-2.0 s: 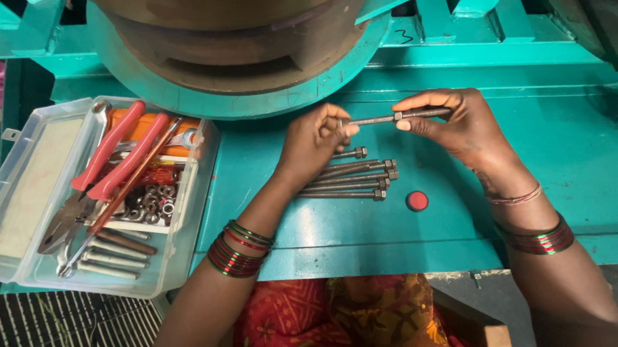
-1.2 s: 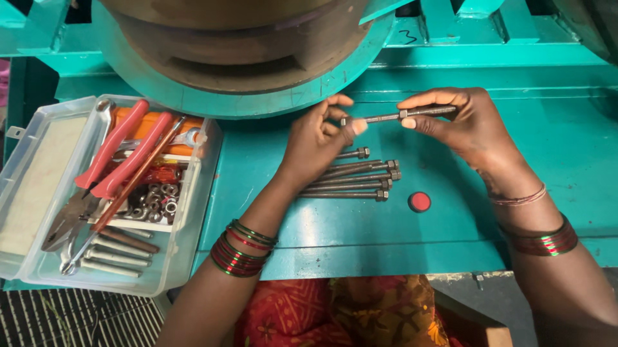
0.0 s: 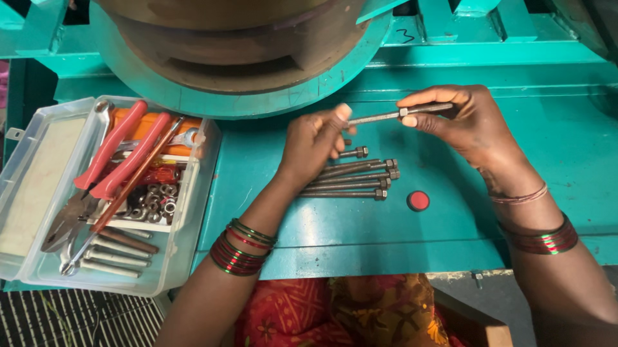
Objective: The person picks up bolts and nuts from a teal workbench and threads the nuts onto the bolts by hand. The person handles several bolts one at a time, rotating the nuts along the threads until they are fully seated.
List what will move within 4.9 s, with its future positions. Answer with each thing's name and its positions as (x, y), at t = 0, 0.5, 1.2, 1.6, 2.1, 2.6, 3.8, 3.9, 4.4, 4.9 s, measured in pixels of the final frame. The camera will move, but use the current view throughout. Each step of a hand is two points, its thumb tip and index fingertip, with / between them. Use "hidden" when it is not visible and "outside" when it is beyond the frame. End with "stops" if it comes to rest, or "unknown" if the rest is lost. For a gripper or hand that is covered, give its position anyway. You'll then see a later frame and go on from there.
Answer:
long steel hex bolt: (397, 115) (397, 116) (391, 119) (389, 123) (384, 126) (377, 125) (374, 122) stops
steel hex nut: (403, 113) (402, 113) (397, 117) (395, 121) (394, 124) (385, 124) (386, 121) stops
left hand: (349, 116)/(351, 130) (356, 127)/(356, 131) (358, 126)/(357, 127) (356, 126)/(356, 125) (366, 136)/(362, 131) (360, 127)/(355, 127) stops
right hand: (406, 124)/(401, 106) (405, 123)/(400, 106) (401, 129)/(395, 111) (398, 131)/(393, 113) (398, 133)/(391, 116) (407, 118)/(401, 109) (402, 126)/(391, 101) (393, 121)/(381, 114) (390, 127)/(382, 113) (398, 125)/(387, 106)

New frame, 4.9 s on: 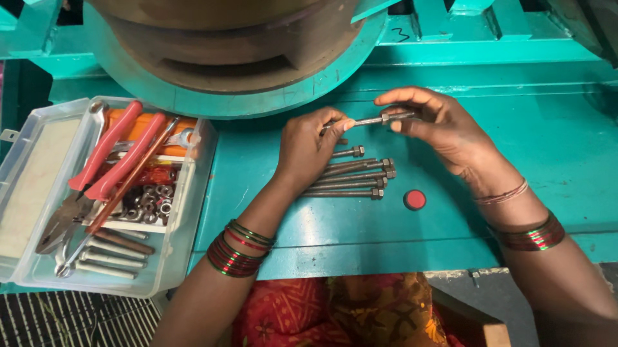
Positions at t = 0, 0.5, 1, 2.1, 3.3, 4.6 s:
right hand: (396, 125)/(384, 106) (393, 116)/(379, 113) (393, 123)/(385, 113) (392, 120)/(388, 113) (399, 114)/(391, 99) (399, 105)/(384, 112)

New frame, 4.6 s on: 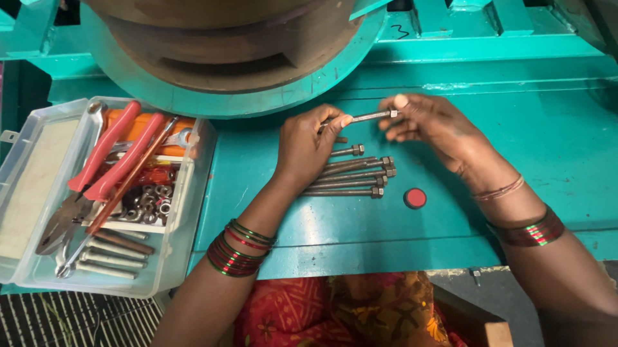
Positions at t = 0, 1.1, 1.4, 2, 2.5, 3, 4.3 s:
right hand: (397, 102)/(382, 109) (398, 105)/(387, 108) (401, 107)/(390, 98) (399, 114)/(389, 102) (408, 103)/(395, 93) (403, 105)/(389, 103) (410, 102)/(399, 91)

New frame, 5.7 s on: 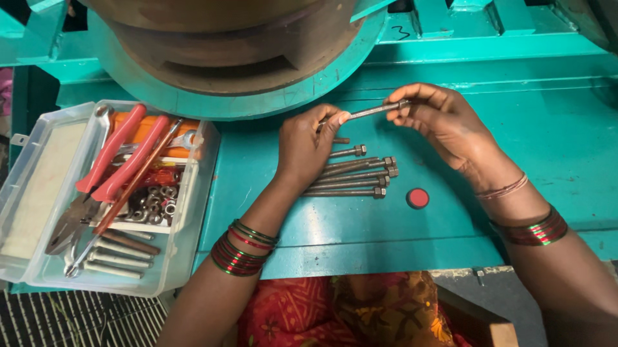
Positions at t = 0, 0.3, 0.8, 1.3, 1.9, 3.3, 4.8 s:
right hand: (401, 106)/(393, 99) (405, 104)/(393, 102) (416, 101)/(400, 91) (407, 100)/(393, 101) stops

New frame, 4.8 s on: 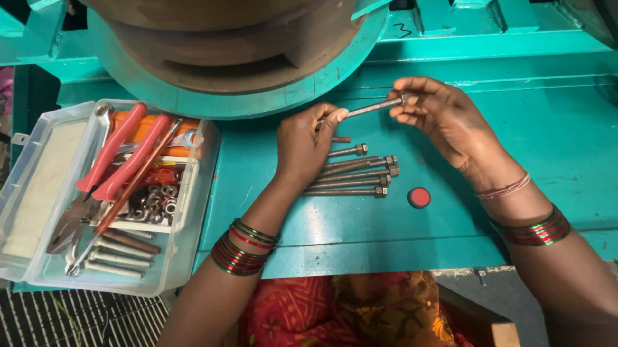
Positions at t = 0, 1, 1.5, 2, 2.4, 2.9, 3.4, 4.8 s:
long steel hex bolt: (360, 111) (359, 110) (359, 110) (352, 112) (396, 128) (438, 142) (487, 160) (436, 123)
steel hex nut: (404, 100) (402, 97) (405, 99) (420, 82) (453, 96) (434, 121) hidden hidden
left hand: (345, 111)/(339, 116) (344, 111)/(338, 116) (345, 112)/(339, 116) (339, 112)/(332, 119) (395, 125)/(384, 127) (453, 145)/(450, 137) (509, 173)/(515, 161) (419, 117)/(412, 126)
right hand: (411, 96)/(397, 87) (405, 100)/(392, 91) (406, 99)/(394, 90) (422, 82)/(413, 67) (452, 103)/(453, 90) (436, 131)/(425, 110) (324, 157)/(319, 148) (472, 130)/(477, 114)

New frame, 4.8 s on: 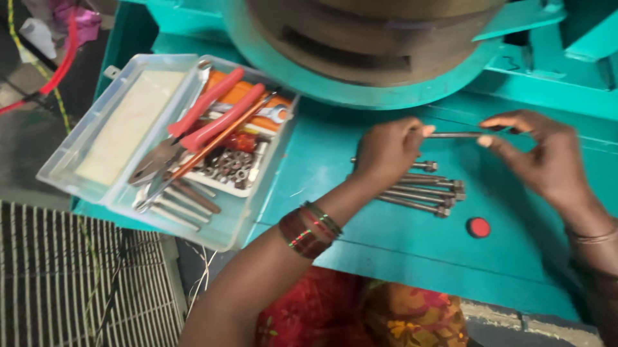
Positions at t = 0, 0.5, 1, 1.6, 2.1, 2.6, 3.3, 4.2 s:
long steel hex bolt: (446, 135) (391, 131) (389, 140) (382, 131) (385, 127) (381, 125) stops
left hand: (429, 128)/(422, 137) (374, 123)/(374, 119) (378, 135)/(382, 125) (363, 134)/(369, 117) (364, 133)/(371, 117) (359, 130)/(365, 111) (357, 128)/(364, 108) (355, 126)/(363, 106)
right hand: (482, 143)/(488, 127) (425, 152)/(427, 137) (406, 161)/(401, 152) (422, 141)/(414, 136) (423, 130)/(411, 129) (418, 122)/(405, 138) (417, 130)/(407, 128) (418, 124)/(402, 134)

